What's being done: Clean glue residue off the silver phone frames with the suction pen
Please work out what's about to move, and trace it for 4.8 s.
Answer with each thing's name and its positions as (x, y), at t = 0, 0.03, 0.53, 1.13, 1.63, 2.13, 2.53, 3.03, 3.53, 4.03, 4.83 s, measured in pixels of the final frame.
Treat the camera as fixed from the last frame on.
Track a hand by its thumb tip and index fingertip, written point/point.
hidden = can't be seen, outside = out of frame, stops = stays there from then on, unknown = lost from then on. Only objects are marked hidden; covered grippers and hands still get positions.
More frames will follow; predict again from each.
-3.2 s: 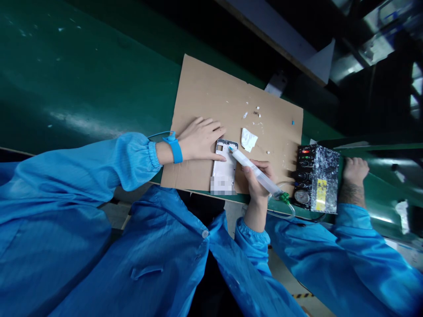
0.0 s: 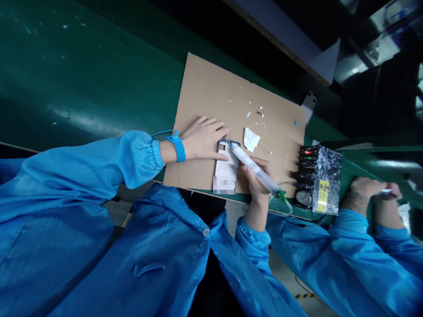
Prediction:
white syringe-style suction pen with green cap: (256, 170) (256, 170) (256, 171) (261, 173) (268, 175) (275, 176) (272, 175) (268, 176) (280, 179) (295, 187) (257, 180)
silver phone frame: (227, 166) (227, 166) (226, 167) (225, 166) (196, 87) outside stops
left hand: (228, 159)/(224, 138) (228, 159)/(224, 138) (227, 160)/(223, 138) (228, 160)/(224, 137) (191, 70)/(181, 44) (195, 81)/(192, 76) (230, 129)/(231, 125) (245, 140)/(246, 141) (247, 140)/(242, 141) (242, 128)/(244, 131) outside
right hand: (242, 166)/(248, 159) (242, 166)/(249, 159) (243, 166)/(248, 160) (249, 167)/(252, 161) (259, 166)/(261, 162) (272, 163)/(268, 161) (268, 162)/(264, 161) (264, 163)/(259, 161) (281, 167)/(272, 166) (296, 174)/(291, 169) (251, 170)/(254, 161)

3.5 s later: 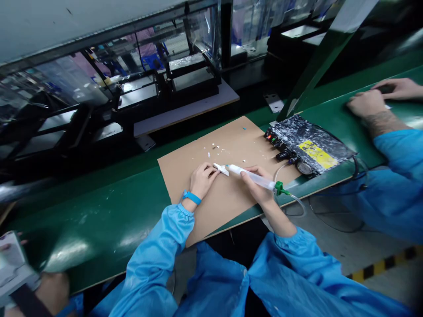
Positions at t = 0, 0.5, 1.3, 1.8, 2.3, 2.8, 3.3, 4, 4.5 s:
white syringe-style suction pen with green cap: (254, 178) (271, 174) (245, 190) (252, 187) (252, 185) (253, 185) (256, 178) (238, 181) hidden
silver phone frame: hidden (45, 218) (45, 218) (104, 169) (198, 196) (199, 189) (196, 204) (199, 208) (199, 208)
left hand: (217, 171)/(217, 173) (206, 169)/(209, 169) (110, 178)/(85, 183) (109, 175)/(90, 181) (169, 205)/(159, 190) (191, 177)/(184, 169) (203, 186)/(196, 183) (204, 190)/(196, 187) (204, 190)/(195, 187)
right hand: (242, 171)/(244, 173) (256, 167)/(259, 163) (233, 188)/(232, 180) (238, 184)/(235, 179) (240, 181)/(238, 176) (240, 182)/(240, 176) (291, 133)/(286, 153) (278, 141)/(275, 147) unknown

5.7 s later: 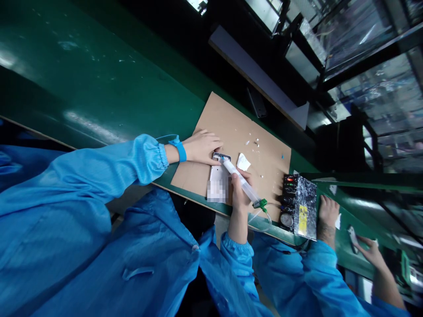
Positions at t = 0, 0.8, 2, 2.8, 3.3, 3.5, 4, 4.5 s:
right hand: (322, 193)/(321, 204) (321, 187)/(323, 195) (236, 173)/(233, 171) (237, 174)/(234, 172) stops

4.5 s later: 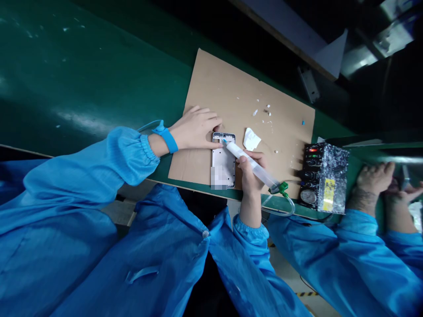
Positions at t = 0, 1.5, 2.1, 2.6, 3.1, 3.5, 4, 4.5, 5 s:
white syringe-style suction pen with green cap: (253, 166) (252, 165) (253, 165) (255, 166) (257, 166) (265, 170) (268, 171) (270, 179) (265, 177)
silver phone frame: (223, 161) (223, 161) (223, 161) (223, 162) (223, 161) (215, 135) (276, 25) stops
left hand: (222, 145)/(216, 133) (222, 145)/(216, 133) (222, 145)/(216, 134) (222, 145)/(216, 134) (222, 145)/(215, 133) (214, 114)/(207, 96) (189, 53)/(187, 50) (236, 131)/(236, 126) (243, 141)/(243, 142)
right hand: (240, 156)/(242, 154) (238, 155)/(241, 152) (240, 155)/(242, 154) (243, 155)/(244, 155) (247, 155)/(247, 155) (258, 155)/(255, 154) (262, 157)/(257, 154) (266, 167)/(263, 160) (258, 167)/(258, 159)

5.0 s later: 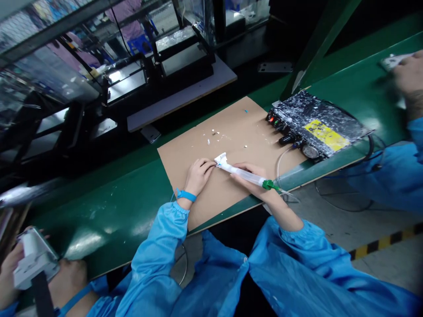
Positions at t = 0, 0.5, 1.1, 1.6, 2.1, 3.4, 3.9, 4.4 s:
white syringe-style suction pen with green cap: (246, 175) (248, 175) (252, 176) (258, 175) (254, 174) (255, 173) (256, 170) (256, 166)
small white wipe: (221, 159) (218, 162) (219, 163) (219, 165) (219, 165) (220, 167) (208, 169) (208, 169)
left hand: (213, 166)/(217, 165) (216, 167)/(216, 165) (217, 170)/(219, 168) (216, 170)/(218, 169) (217, 169)/(218, 168) (219, 166)/(219, 165) (205, 160)/(205, 158) (156, 165)/(160, 163)
right hand: (231, 174)/(232, 168) (233, 175)/(233, 169) (235, 173)/(236, 171) (240, 170)/(242, 171) (238, 171)/(240, 170) (241, 169)/(243, 166) unknown

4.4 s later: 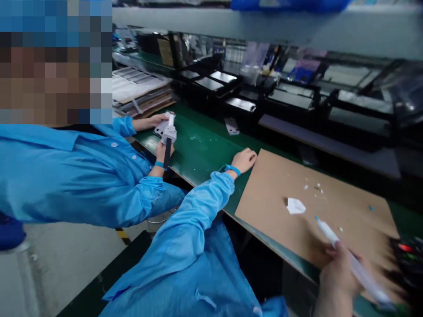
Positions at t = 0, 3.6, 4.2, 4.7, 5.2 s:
white syringe-style suction pen with green cap: (350, 262) hidden hidden (329, 256) (311, 235)
silver phone frame: (231, 126) (273, 204) (275, 203) (277, 199) (275, 205)
left hand: (255, 160)/(256, 162) (278, 201)/(280, 183) (276, 200)/(279, 184) (272, 201)/(275, 184) (274, 208)/(269, 194)

